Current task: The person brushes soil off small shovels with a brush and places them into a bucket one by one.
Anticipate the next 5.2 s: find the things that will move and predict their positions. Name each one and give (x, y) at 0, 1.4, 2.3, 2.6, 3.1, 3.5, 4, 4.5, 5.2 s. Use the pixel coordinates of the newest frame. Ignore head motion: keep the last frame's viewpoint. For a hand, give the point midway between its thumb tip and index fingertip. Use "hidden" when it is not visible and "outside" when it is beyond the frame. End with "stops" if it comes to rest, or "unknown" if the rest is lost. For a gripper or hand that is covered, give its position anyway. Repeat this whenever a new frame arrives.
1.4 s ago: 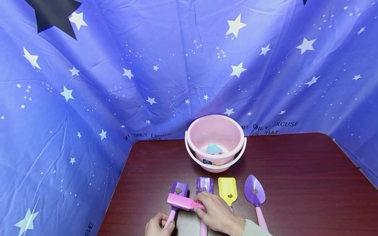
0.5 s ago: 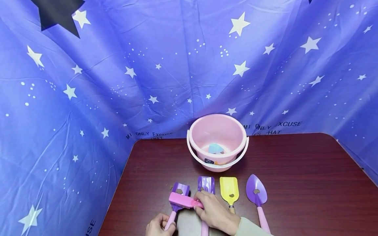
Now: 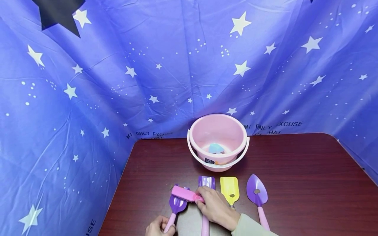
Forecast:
pink scrub brush: (188, 195) (184, 199) (189, 193) (190, 190) (194, 182) stops
right hand: (201, 199) (197, 204) (202, 198) (203, 195) (208, 188) (210, 186) stops

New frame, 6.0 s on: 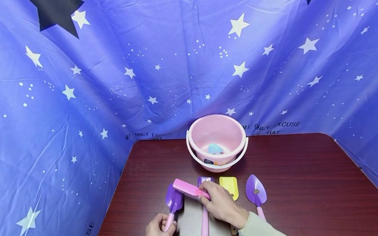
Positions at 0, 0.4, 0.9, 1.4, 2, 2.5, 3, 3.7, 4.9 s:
pink scrub brush: (190, 189) (186, 194) (182, 199) (185, 192) (191, 183) (183, 194) (185, 193) (190, 184) (203, 187)
purple square shovel with pink handle: (172, 210) (173, 210) (172, 209) (172, 209) (171, 209) (172, 208) (172, 209) (175, 209) (171, 201)
left hand: (178, 223) (179, 222) (179, 222) (178, 222) (178, 221) (178, 220) (179, 221) (181, 221) (176, 214)
right hand: (204, 195) (200, 200) (196, 205) (200, 198) (204, 191) (197, 199) (199, 199) (204, 192) (217, 195)

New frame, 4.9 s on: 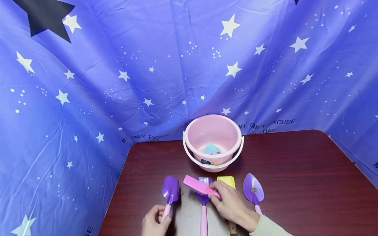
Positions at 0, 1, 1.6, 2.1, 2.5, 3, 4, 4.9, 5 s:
pink scrub brush: (200, 187) (223, 188) (230, 188) (236, 188) (239, 188) (241, 188) stops
purple square shovel with pink handle: (169, 202) (170, 173) (176, 157) (186, 142) (198, 136) (203, 131) (212, 142) (212, 148) (211, 150)
left hand: (173, 215) (173, 186) (176, 169) (184, 152) (196, 144) (203, 136) (212, 144) stops
right hand: (214, 194) (238, 196) (245, 197) (252, 197) (254, 197) (257, 197) stops

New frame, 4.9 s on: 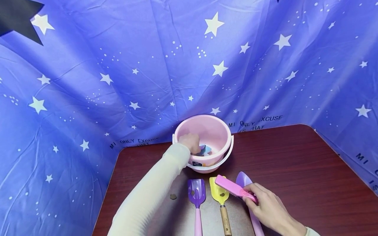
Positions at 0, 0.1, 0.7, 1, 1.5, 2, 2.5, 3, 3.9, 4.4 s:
left hand: (203, 149) (203, 147) (201, 144) (199, 144) (194, 145) (188, 157) (190, 170) (193, 184) (199, 211) (201, 217)

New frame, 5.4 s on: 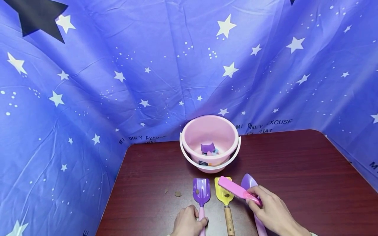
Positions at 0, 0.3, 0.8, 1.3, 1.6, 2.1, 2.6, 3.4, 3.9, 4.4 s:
pink scrub brush: (237, 190) (237, 190) (236, 191) (231, 191) (224, 191) (207, 195) (195, 203) (192, 203) (193, 199) (196, 192)
purple square shovel with pink handle: (201, 205) (201, 205) (199, 206) (194, 208) (190, 208) (185, 209) (184, 210) (182, 210) (180, 212) (178, 215)
left hand: (207, 220) (206, 221) (201, 221) (194, 222) (191, 222) (186, 223) (185, 224) (183, 225) (181, 228) (179, 232)
right hand: (253, 199) (253, 199) (252, 200) (246, 198) (239, 198) (223, 202) (210, 208) (208, 209) (209, 204) (211, 197)

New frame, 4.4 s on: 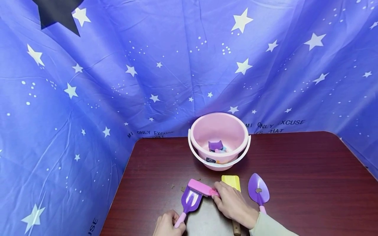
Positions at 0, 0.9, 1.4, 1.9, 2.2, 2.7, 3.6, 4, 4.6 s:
pink scrub brush: (203, 189) (197, 199) (201, 193) (207, 186) (210, 182) (215, 179) (221, 177) (219, 179) (211, 184)
left hand: (185, 227) (185, 221) (186, 223) (186, 225) (187, 224) (189, 224) (191, 222) stops
right hand: (218, 195) (212, 205) (217, 201) (222, 193) (225, 189) (230, 187) (236, 184) (234, 187) (226, 192)

